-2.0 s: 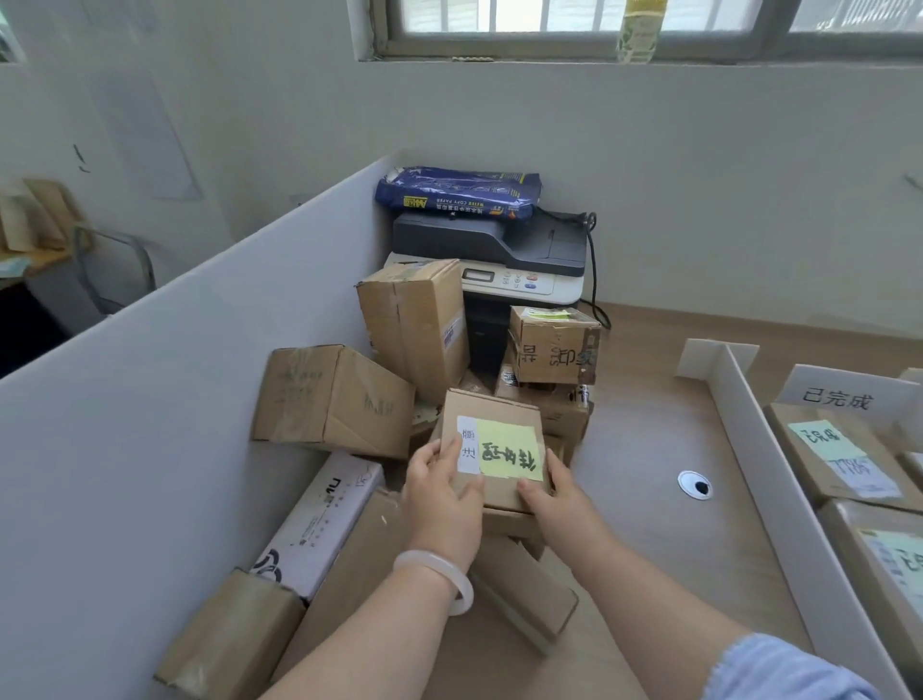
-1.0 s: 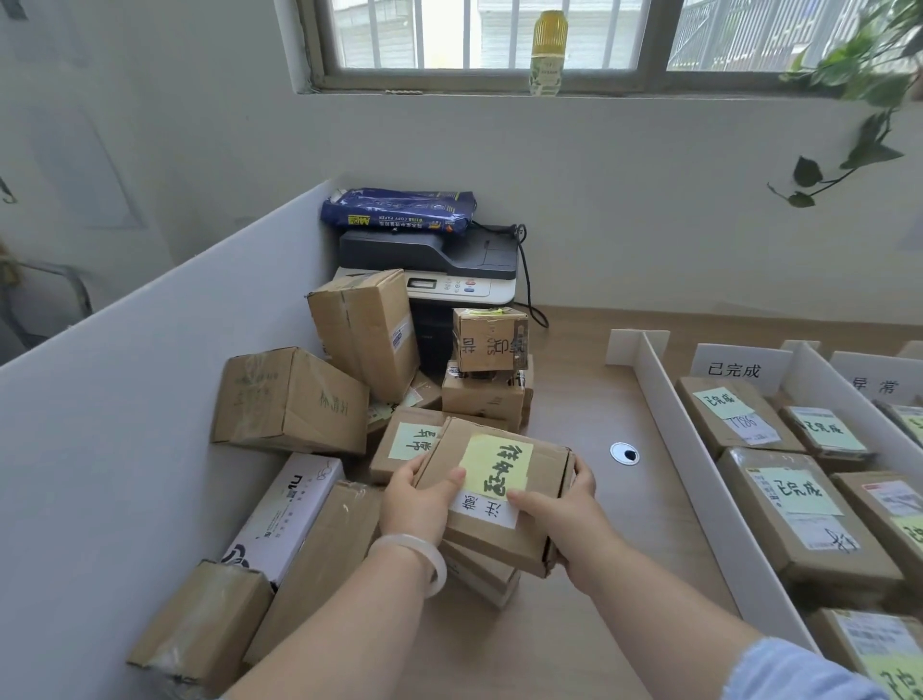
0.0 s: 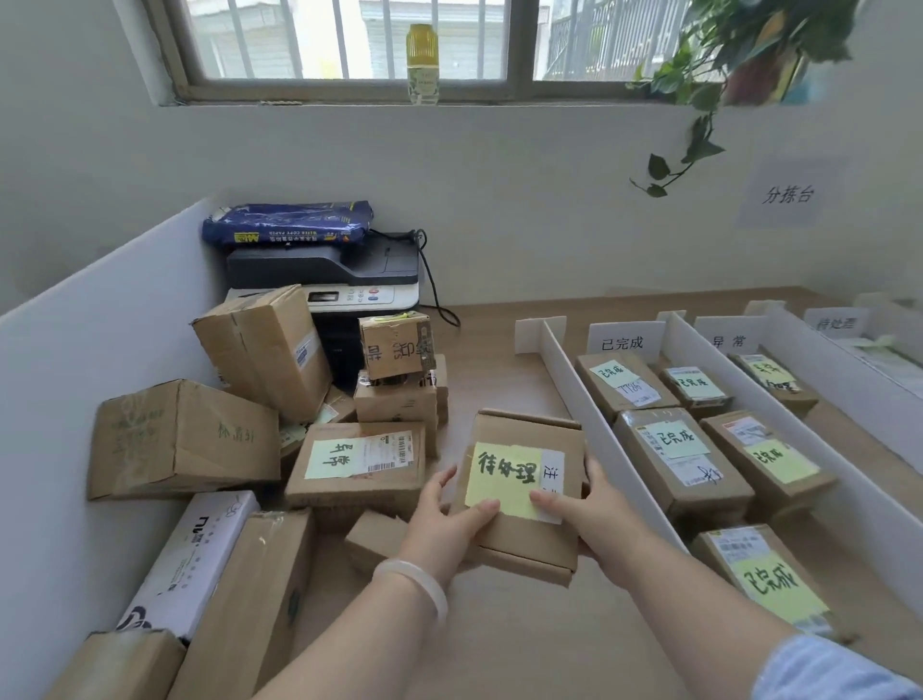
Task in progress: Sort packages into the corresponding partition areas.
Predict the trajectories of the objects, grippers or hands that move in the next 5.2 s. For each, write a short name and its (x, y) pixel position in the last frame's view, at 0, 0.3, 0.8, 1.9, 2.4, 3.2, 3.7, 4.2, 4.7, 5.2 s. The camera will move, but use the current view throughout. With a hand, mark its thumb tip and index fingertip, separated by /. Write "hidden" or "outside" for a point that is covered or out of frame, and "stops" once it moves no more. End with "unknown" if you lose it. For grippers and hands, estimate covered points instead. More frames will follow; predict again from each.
flat cardboard box with yellow 待处理 note: (522, 488) (654, 493) outside outside outside outside outside hidden hidden hidden
left hand: (499, 500)/(464, 459) (623, 524)/(581, 435) outside outside outside outside outside outside outside outside
right hand: (533, 497)/(569, 441) (653, 488)/(696, 428) outside outside outside outside outside outside outside outside/(657, 659)

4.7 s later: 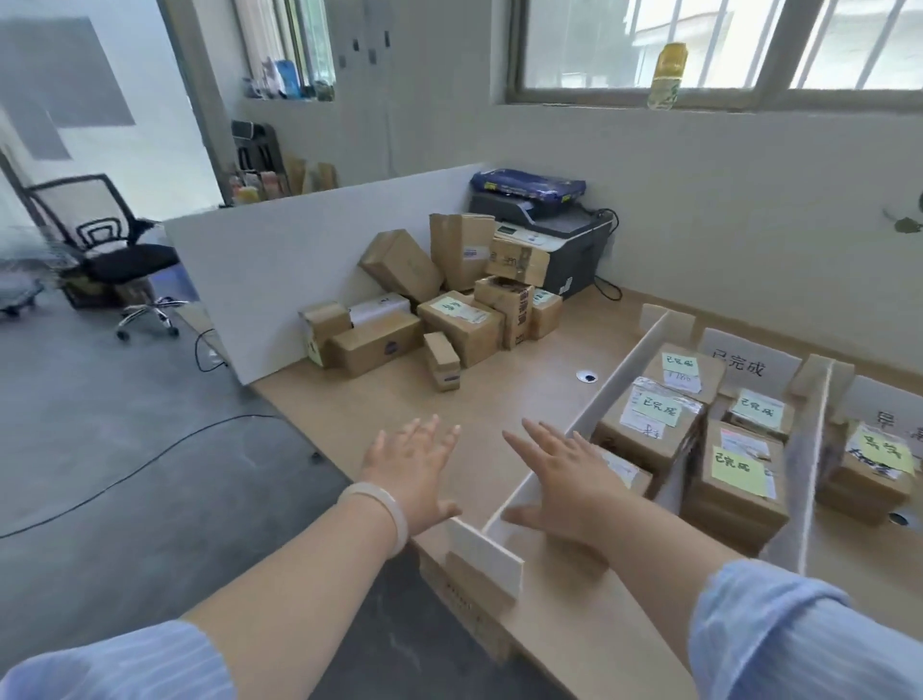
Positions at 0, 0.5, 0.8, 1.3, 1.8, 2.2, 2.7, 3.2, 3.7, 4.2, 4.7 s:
small narrow cardboard box with green 处理中 note: (441, 361) (441, 361) (441, 361) (441, 361) (441, 361) (441, 361) (440, 358) (439, 331) (427, 335) (437, 321) (449, 312)
left hand: (465, 494)/(458, 412) (405, 391)/(396, 334) (379, 345)/(371, 299) (376, 334)/(383, 301) (406, 344)/(417, 317) (423, 350)/(432, 324) (417, 350)/(431, 326) (427, 307)/(440, 295) (428, 311)/(436, 321) (432, 301)/(443, 303) (439, 306)/(449, 279)
right hand: (497, 505)/(502, 419) (419, 397)/(425, 334) (394, 348)/(402, 295) (394, 339)/(418, 305) (433, 359)/(460, 334) (432, 358)/(464, 337) (430, 365)/(456, 353) (444, 342)/(456, 322) (442, 337)/(438, 318) (454, 329)/(456, 286) (446, 309)/(478, 290)

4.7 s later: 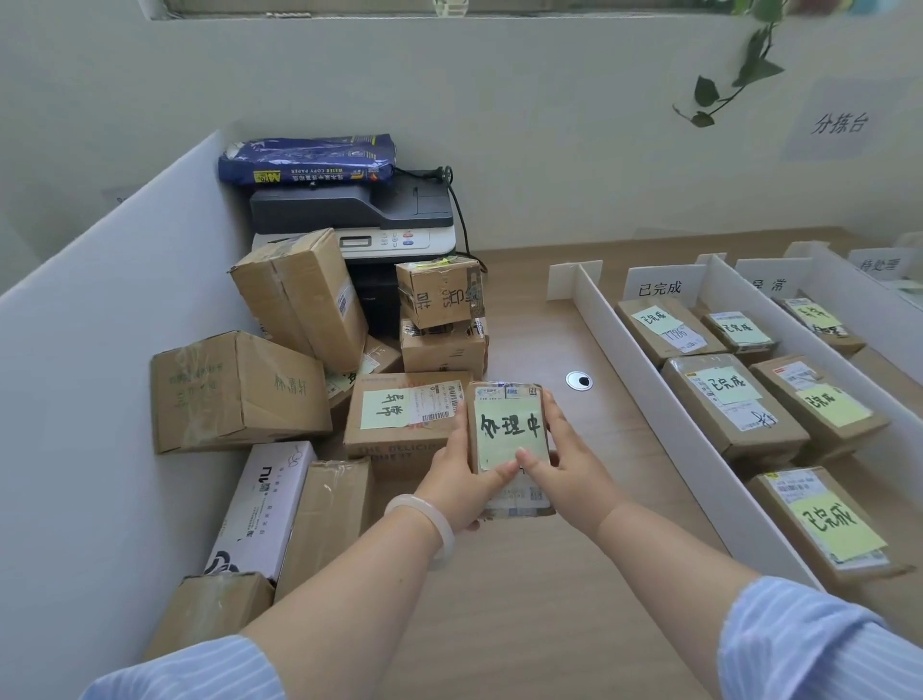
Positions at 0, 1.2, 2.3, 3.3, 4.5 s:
small narrow cardboard box with green 处理中 note: (511, 447) outside outside outside outside
left hand: (522, 457)/(460, 391) outside outside outside outside
right hand: (521, 450)/(542, 386) outside outside outside outside

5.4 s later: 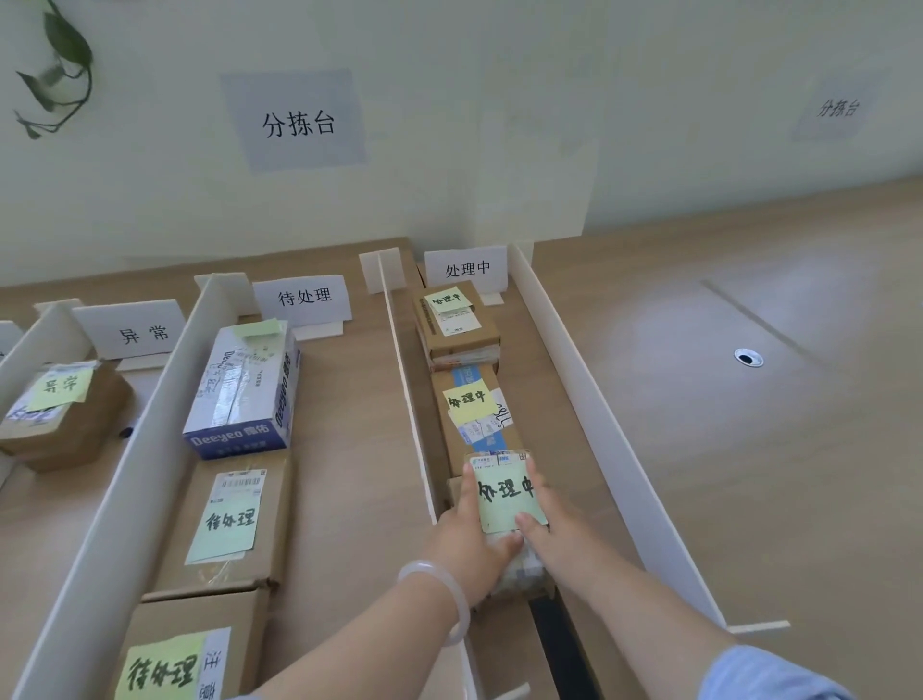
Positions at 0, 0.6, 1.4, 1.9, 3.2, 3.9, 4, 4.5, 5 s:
left hand: (522, 531)/(466, 457) (497, 512)/(452, 434) outside unknown
right hand: (515, 511)/(528, 451) (509, 488)/(519, 426) outside unknown

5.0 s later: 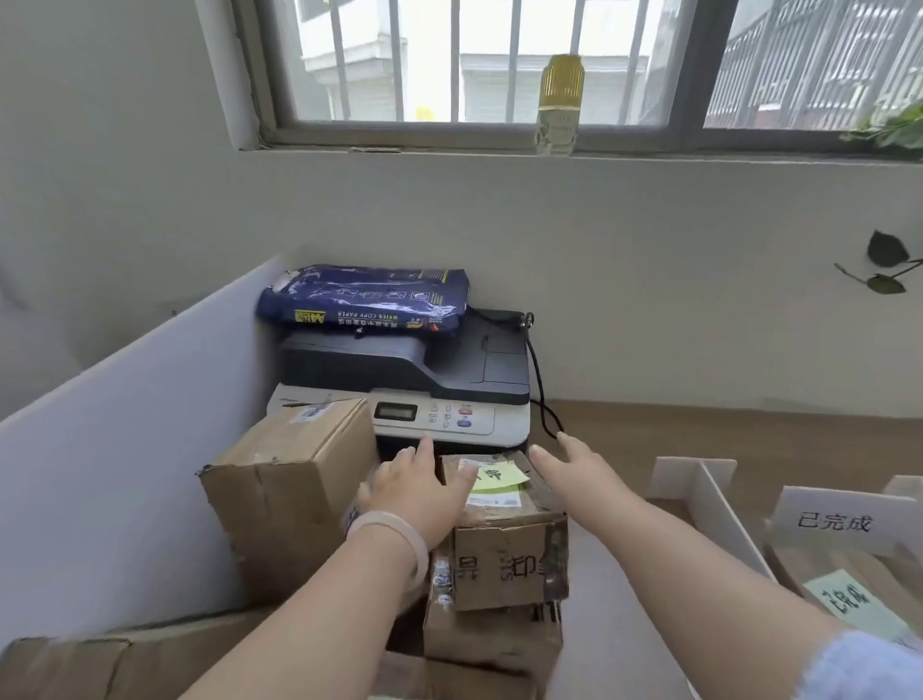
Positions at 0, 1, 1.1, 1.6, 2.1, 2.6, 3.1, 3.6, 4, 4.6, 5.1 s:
worn printed cardboard box with yellow 异常 note: (502, 527) (652, 681) outside hidden hidden hidden hidden hidden hidden outside outside
left hand: (470, 459)/(426, 428) outside/(635, 624) outside unknown
right hand: (531, 447)/(556, 429) outside/(745, 592) outside unknown

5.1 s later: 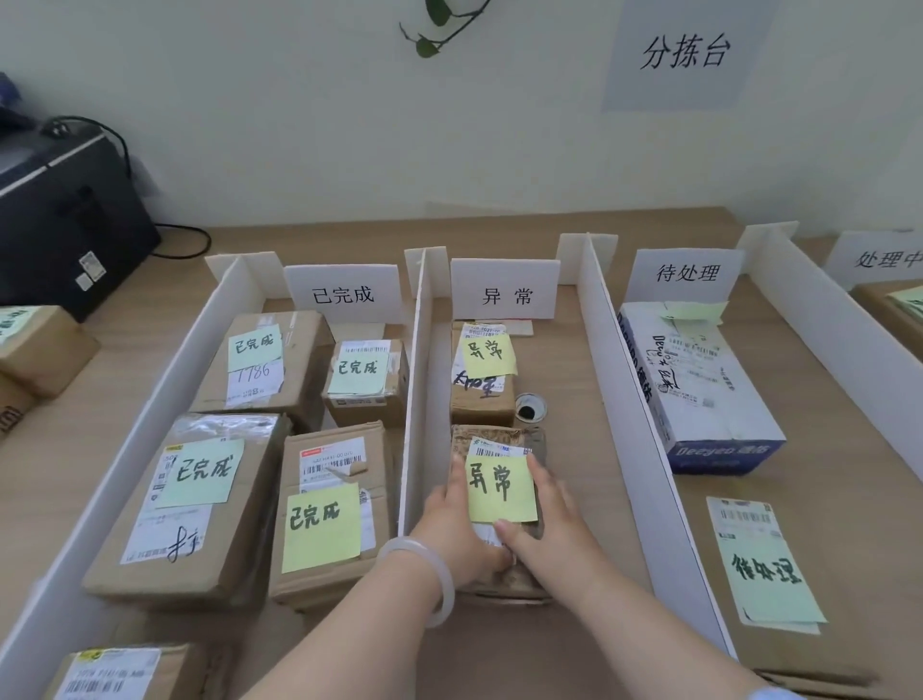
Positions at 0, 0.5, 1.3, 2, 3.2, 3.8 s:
left hand: (513, 544)/(454, 446) (440, 537)/(402, 406) unknown
right hand: (497, 520)/(527, 447) (478, 525)/(502, 398) unknown

